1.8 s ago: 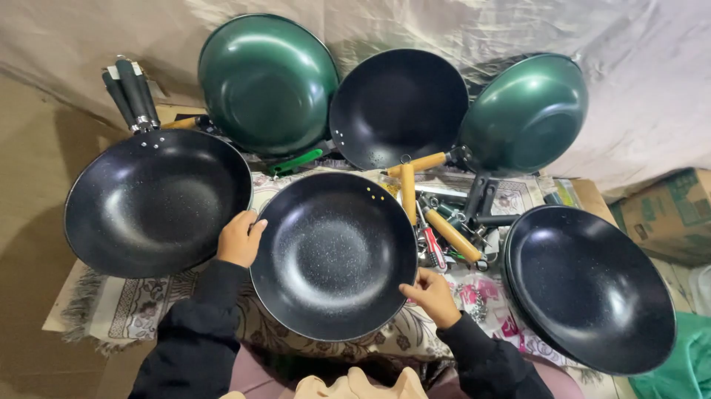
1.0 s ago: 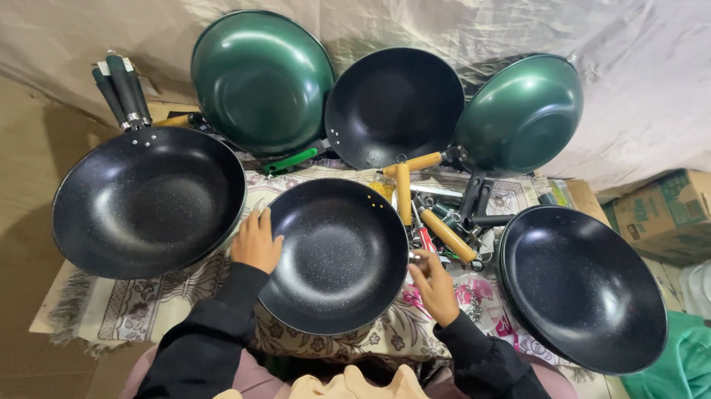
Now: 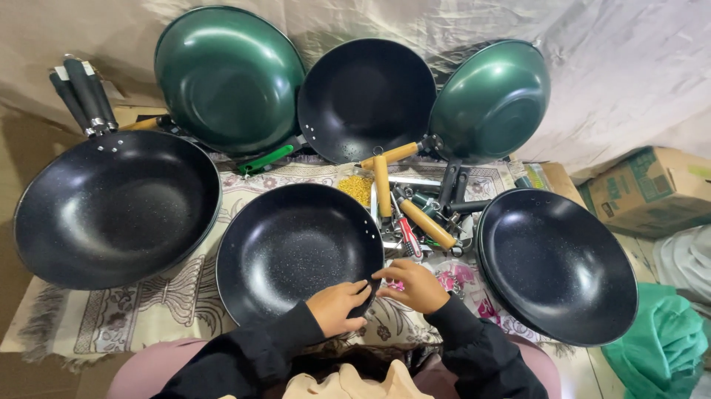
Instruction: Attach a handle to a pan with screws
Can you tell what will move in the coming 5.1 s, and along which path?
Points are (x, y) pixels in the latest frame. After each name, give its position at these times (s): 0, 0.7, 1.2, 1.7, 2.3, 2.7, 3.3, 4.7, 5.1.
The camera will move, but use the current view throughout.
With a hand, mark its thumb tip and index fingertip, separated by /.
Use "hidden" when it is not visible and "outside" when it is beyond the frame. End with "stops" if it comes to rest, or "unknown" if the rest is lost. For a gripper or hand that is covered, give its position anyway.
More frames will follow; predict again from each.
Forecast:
green wok with black interior and no handle: (300, 257) (303, 238) (303, 238) (303, 238) (303, 238) (303, 238) (303, 238) (303, 238) (312, 240)
metal handle bracket: hidden hidden hidden hidden hidden hidden (382, 233) (365, 249) (399, 223)
red-handled screwdriver: (409, 236) (409, 236) (409, 236) (419, 218) (418, 218) (419, 219) (427, 222) stops
left hand: (364, 322)/(370, 286) (349, 304)/(353, 283) (391, 253)/(391, 234) (385, 232)/(382, 228) (387, 227)/(388, 218) (393, 232)/(389, 224) (382, 234)/(386, 228) (361, 252)/(358, 240) (382, 288)/(379, 259)
right hand: (377, 294)/(374, 278) (380, 283)/(374, 276) (398, 239)/(407, 215) (406, 234)/(414, 213) (411, 238)/(415, 219) (411, 238)/(413, 219) (390, 230)/(382, 233) (370, 245)/(368, 238) (404, 220)/(402, 214)

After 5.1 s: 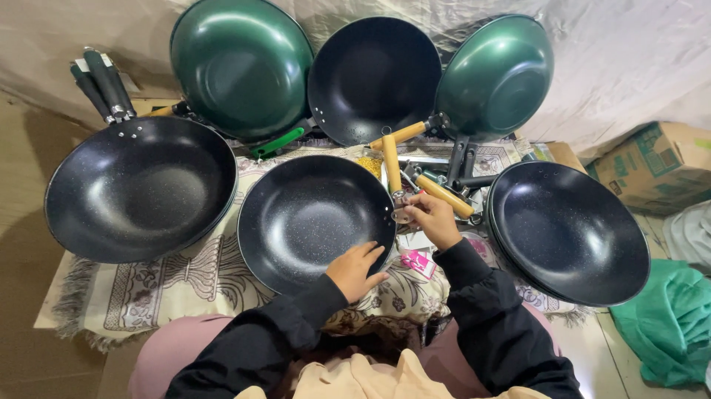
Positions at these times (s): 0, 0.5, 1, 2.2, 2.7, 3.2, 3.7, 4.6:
metal handle bracket: (401, 212) (399, 213) (394, 214) (366, 189) (357, 190) (356, 197) (356, 200) (351, 206)
left hand: (387, 274)/(383, 247) (352, 301)/(350, 293) (366, 284)/(369, 268) (319, 192)/(320, 204) (317, 192)/(318, 203) (323, 197)/(321, 210) (324, 200)/(320, 213) (336, 217)/(313, 217)
right hand: (406, 208)/(404, 202) (405, 210)/(403, 204) (399, 212)/(397, 207) (371, 180)/(370, 177) (354, 188)/(363, 174) (354, 194)/(367, 183) (352, 200)/(364, 186) (359, 200)/(359, 188)

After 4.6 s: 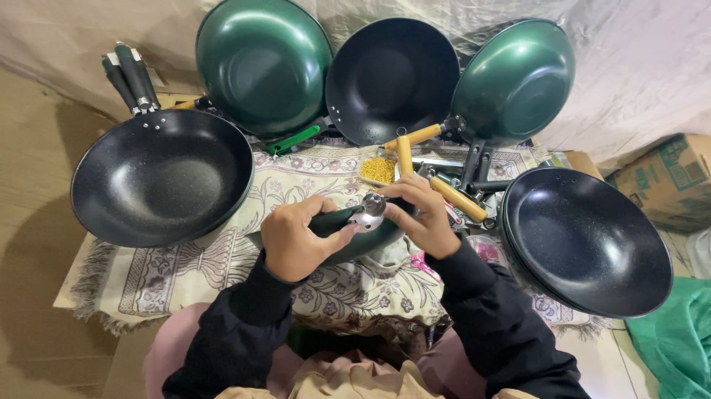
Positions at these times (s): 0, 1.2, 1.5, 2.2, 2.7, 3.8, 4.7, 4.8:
green wok with black interior and no handle: (342, 238) (340, 241) (340, 241) (340, 239) (346, 231) (345, 221) stops
metal handle bracket: (370, 213) (367, 219) (368, 219) (368, 223) (359, 209) (344, 195) stops
left hand: (355, 223)/(332, 222) (348, 220)/(335, 222) (349, 221)/(338, 220) (358, 230)/(340, 227) (349, 215)/(333, 214) (340, 202)/(321, 206) (334, 201)/(316, 206) (334, 200)/(315, 206)
right hand: (379, 207)/(379, 195) (375, 225)/(380, 206) (373, 225)/(378, 207) (371, 229)/(376, 208) (401, 199)/(410, 171) (467, 252)/(465, 247) (461, 270)/(460, 263) (462, 271)/(460, 267)

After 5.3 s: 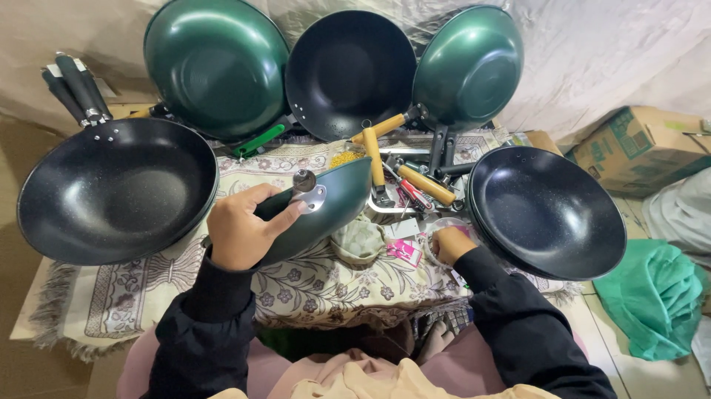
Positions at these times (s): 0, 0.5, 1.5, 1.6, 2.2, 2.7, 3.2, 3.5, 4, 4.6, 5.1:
metal handle bracket: (308, 190) (308, 190) (309, 190) (309, 190) (314, 192) (317, 194) (320, 198) (324, 200) (329, 216) (327, 206) (331, 206)
small screw: hidden hidden hidden hidden hidden hidden hidden (422, 202) (316, 187) hidden hidden
left hand: (301, 197)/(285, 205) (302, 197)/(285, 204) (302, 195)/(286, 203) (303, 197)/(286, 203) (308, 201)/(289, 207) (310, 203)/(289, 211) (314, 206)/(294, 210) (318, 212)/(296, 218) (323, 225)/(304, 226) (317, 210)/(305, 216) (322, 211)/(309, 214)
right hand: (440, 259)/(436, 254) (443, 250)/(438, 250) (447, 249)/(443, 247) (447, 249)/(443, 246) (446, 244)/(444, 247) (446, 243)/(446, 244) (446, 250)/(449, 240) (429, 211)/(425, 201) (319, 189)/(313, 182) (325, 212)/(323, 215) (328, 214)/(330, 216)

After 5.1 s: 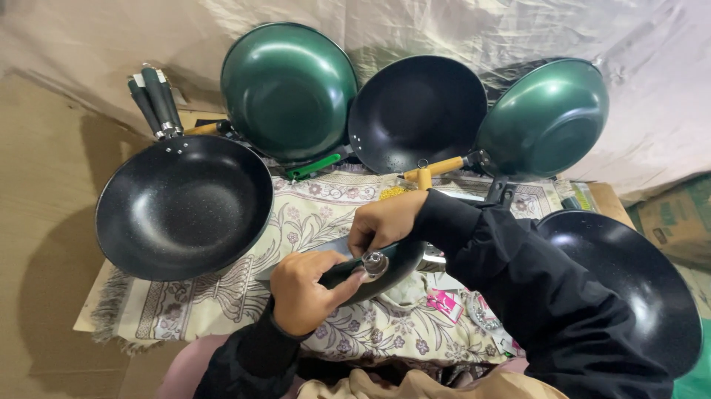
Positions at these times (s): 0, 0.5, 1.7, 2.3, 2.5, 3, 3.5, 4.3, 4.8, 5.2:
green wok with black interior and no handle: (355, 272) (358, 273) (353, 257) (368, 247) (377, 244) (358, 230) (351, 228) stops
metal handle bracket: (374, 265) (375, 265) (384, 286) (398, 285) (393, 272) (343, 226) (331, 223) stops
left hand: (364, 270)/(349, 268) (364, 271)/(349, 271) (377, 296)/(359, 292) (390, 294)/(380, 281) (388, 284)/(389, 266) (344, 240)/(336, 256) (341, 235)/(309, 259) (342, 238)/(314, 258) (341, 237)/(319, 257) (340, 235)/(310, 255)
right hand: (368, 264)/(369, 266) (374, 245)/(347, 249) (403, 271)/(360, 247) (410, 269)/(380, 249) (412, 251)/(409, 227) (487, 286)/(483, 280) (502, 292)/(497, 296) (487, 299)/(478, 296) (488, 290)/(490, 294) (493, 294)/(490, 298)

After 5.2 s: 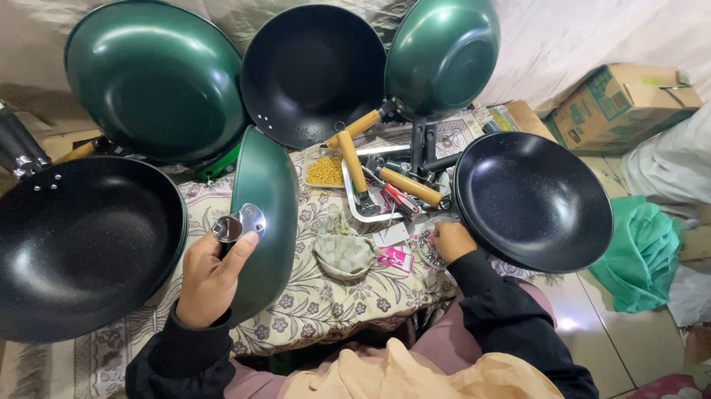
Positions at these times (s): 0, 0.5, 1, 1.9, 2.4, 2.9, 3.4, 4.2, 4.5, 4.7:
green wok with black interior and no handle: (262, 222) (266, 222) (263, 225) (269, 223) (268, 221) (268, 222) (269, 223) (257, 233) stops
left hand: (251, 236)/(225, 267) (254, 236)/(251, 251) (259, 233)/(257, 245) (260, 236)/(261, 247) (258, 235)/(259, 245) (259, 233)/(258, 247) (266, 225)/(263, 241) (263, 231)/(264, 249) stops
right hand: (438, 238)/(436, 243) (434, 252)/(432, 249) (433, 247)/(430, 246) (435, 237)/(433, 234) (430, 247)/(428, 244) (431, 248)/(431, 246) (437, 250)/(442, 247) (280, 233)/(281, 230) (280, 232)/(276, 231) (273, 231)/(267, 236)

